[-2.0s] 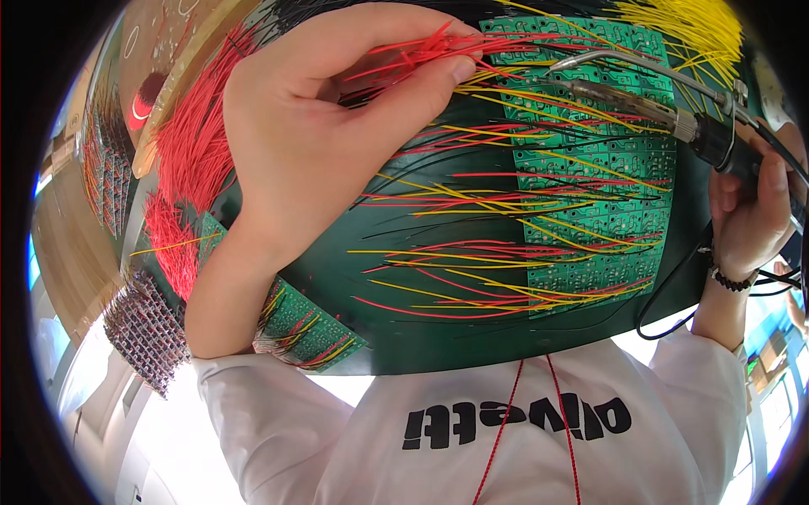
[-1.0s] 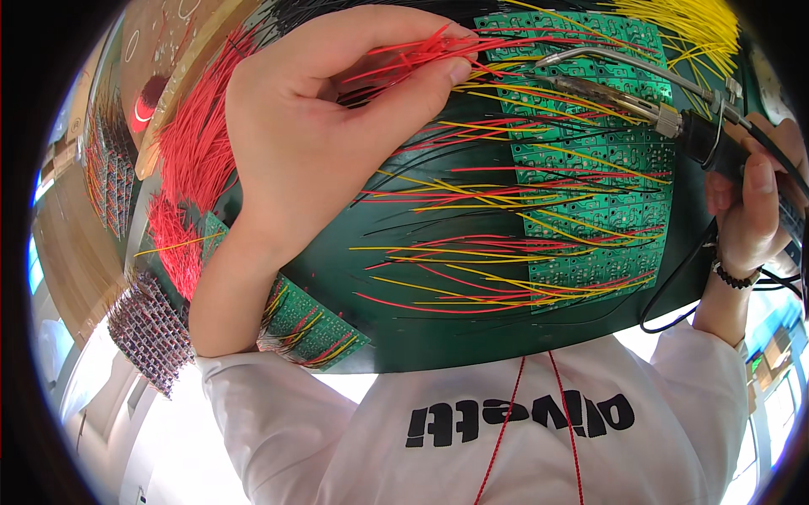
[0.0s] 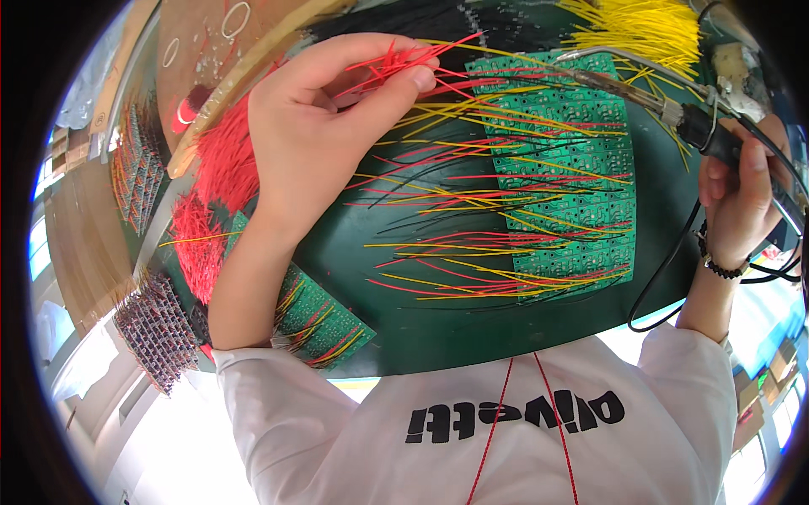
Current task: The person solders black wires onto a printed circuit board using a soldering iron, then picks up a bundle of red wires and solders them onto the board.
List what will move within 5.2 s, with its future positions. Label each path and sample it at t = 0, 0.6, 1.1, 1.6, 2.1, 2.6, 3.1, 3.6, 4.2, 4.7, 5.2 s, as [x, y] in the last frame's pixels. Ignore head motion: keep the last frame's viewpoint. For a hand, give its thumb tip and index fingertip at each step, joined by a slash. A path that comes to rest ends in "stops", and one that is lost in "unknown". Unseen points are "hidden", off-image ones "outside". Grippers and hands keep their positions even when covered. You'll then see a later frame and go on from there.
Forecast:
soldering iron with solder feed tube: [702, 130] [700, 141] [692, 149] [675, 137] [663, 130] [660, 130] [666, 132] [666, 133] [678, 122] [662, 125] [657, 124]
small bundle of red wires: [398, 64] [429, 51] [479, 70] [500, 116] [500, 122] [498, 119] [497, 114] [492, 100] [486, 81] [484, 88] [485, 96]
left hand: [420, 78]/[420, 52] [453, 69]/[450, 42] [490, 86]/[492, 69] [482, 97]/[503, 89] [484, 112]/[508, 105] [482, 110]/[506, 102] [484, 107]/[504, 97] unknown
right hand: [748, 135]/[729, 124] [739, 142]/[728, 135] [726, 147]/[718, 152] [720, 133]/[707, 137] [706, 125]/[694, 129] [704, 125]/[695, 129] [709, 130]/[699, 134] [713, 130]/[700, 128] [722, 122]/[707, 120] [704, 117]/[699, 130] [698, 117]/[694, 132]

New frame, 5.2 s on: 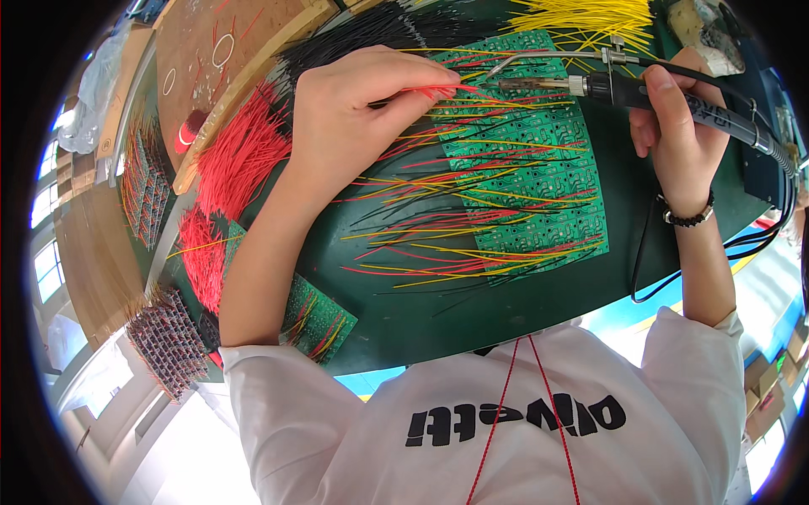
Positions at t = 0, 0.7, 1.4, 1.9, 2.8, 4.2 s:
soldering iron with solder feed tube: [614, 88] [612, 88] [622, 87] [630, 84] [654, 79] hidden
small bundle of red wires: [436, 90] [437, 90] [438, 91] [437, 79] [448, 62] [462, 76]
left hand: [436, 91]/[449, 79] [434, 90]/[451, 76] [431, 89]/[447, 77] [431, 84]/[448, 64] [449, 72]/[458, 54] [452, 78]/[464, 63]
right hand: [654, 71]/[656, 89] [651, 69]/[653, 86] [665, 70]/[660, 81] [673, 69]/[669, 82] [688, 62]/[685, 76] unknown

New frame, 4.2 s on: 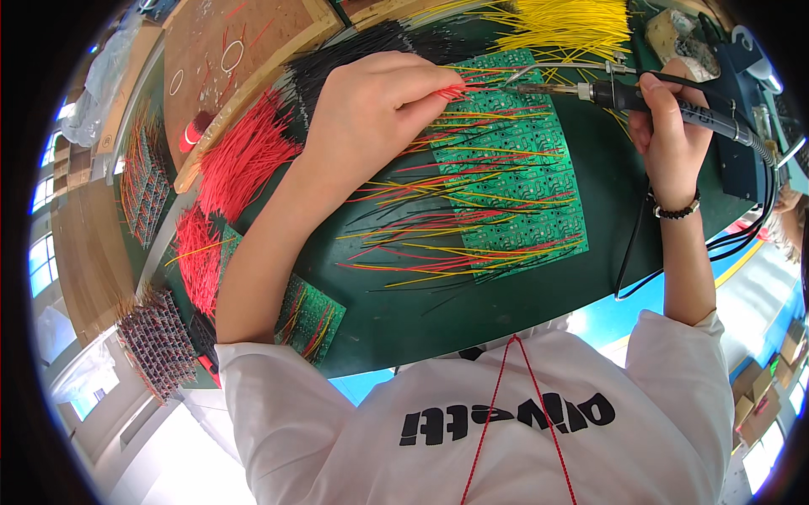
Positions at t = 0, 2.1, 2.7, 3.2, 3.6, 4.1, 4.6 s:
soldering iron with solder feed tube: hidden [637, 97] [635, 99] [638, 98] [649, 86] [614, 107] [616, 103]
small bundle of red wires: [451, 92] [499, 93] [501, 96] [501, 98] [478, 62] [388, 131] [398, 160]
left hand: [442, 94]/[453, 80] [461, 92]/[502, 76] [464, 92]/[504, 77] [461, 92]/[503, 76] [450, 73]/[477, 50] [379, 140]/[395, 116] [404, 163]/[411, 151]

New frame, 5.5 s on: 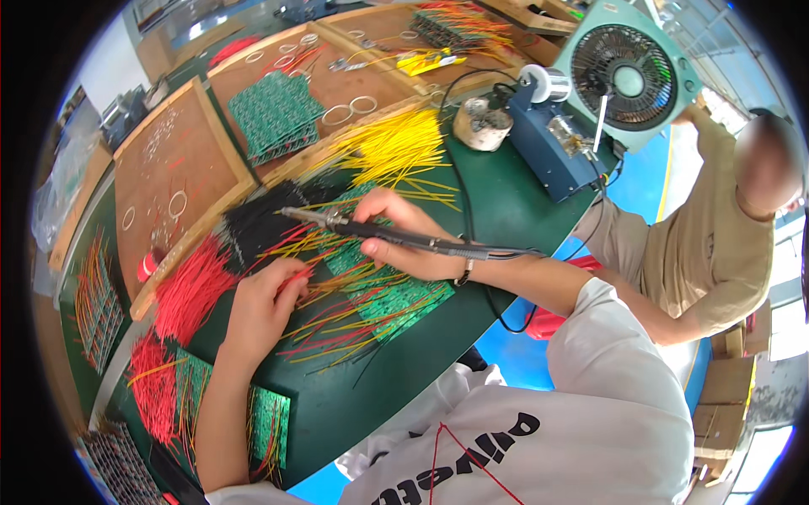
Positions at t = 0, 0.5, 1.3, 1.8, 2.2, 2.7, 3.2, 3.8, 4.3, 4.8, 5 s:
soldering iron with solder feed tube: [364, 230] [378, 204] [393, 180] [393, 181] [405, 169] [412, 182] [425, 194] [431, 199] [430, 200] [423, 209] [421, 211]
small bundle of red wires: [298, 276] [292, 271] [292, 270] [290, 265] [294, 257] [300, 256] [312, 251] [319, 255] [321, 258] stops
left hand: [300, 281]/[302, 271] [292, 277]/[294, 267] [290, 277]/[291, 271] [286, 274]/[289, 259] [292, 269]/[287, 257] [305, 262]/[297, 256] [318, 261]/[311, 254] [327, 261]/[318, 253] [329, 262]/[320, 259] stops
right hand: [362, 251]/[361, 225] [387, 217]/[386, 198] [410, 169]/[400, 169] [419, 167]/[409, 165] [436, 155]/[413, 160] [439, 161]/[415, 166] [449, 169]/[433, 173] [455, 171]/[441, 169] [455, 172]/[437, 173] [444, 181]/[432, 181] [441, 185]/[429, 183]

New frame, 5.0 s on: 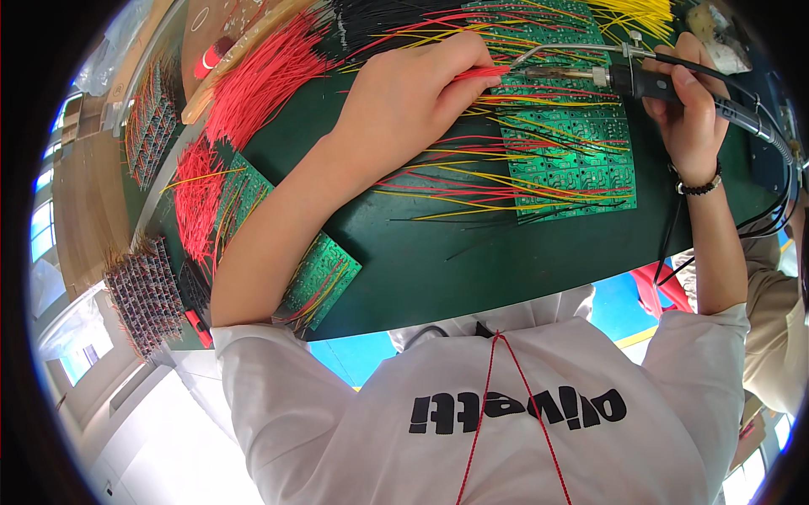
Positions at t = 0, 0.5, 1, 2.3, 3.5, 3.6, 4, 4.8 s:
soldering iron with solder feed tube: [637, 81] [664, 71] [659, 59] [671, 53] [676, 85] [679, 86] [669, 82] [661, 83]
small bundle of red wires: [480, 73] [482, 75] [446, 43] [429, 23] [509, 66] [512, 65] [512, 69] [519, 71]
left hand: [488, 84]/[478, 69] [487, 84]/[477, 68] [446, 53]/[456, 37] [430, 45]/[413, 45] [504, 75]/[468, 79] stops
right hand: [680, 71]/[659, 57] [705, 69]/[675, 55] [697, 61]/[674, 46] [715, 55]/[685, 42] [708, 75]/[691, 69] [711, 76]/[694, 68] [696, 70]/[697, 82] [689, 71]/[684, 69]

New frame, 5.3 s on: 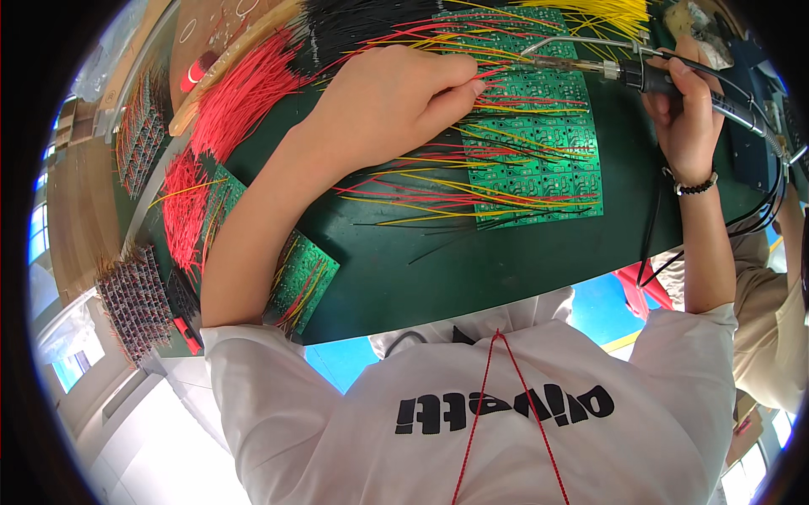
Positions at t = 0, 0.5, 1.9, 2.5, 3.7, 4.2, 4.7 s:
soldering iron with solder feed tube: [646, 77] [659, 76] [668, 118] [685, 102] [662, 111] stops
small bundle of red wires: [484, 78] [417, 25] [512, 90] [517, 84] [513, 80] [514, 82] hidden
left hand: [472, 89]/[435, 89] [417, 45]/[402, 47] [491, 92]/[481, 89] [490, 91]/[482, 84] stops
right hand: [679, 66]/[655, 61] [697, 72]/[668, 65] [714, 117]/[707, 80] [716, 97]/[693, 64] [698, 100]/[675, 76] [693, 98]/[681, 69] [700, 103]/[674, 89]

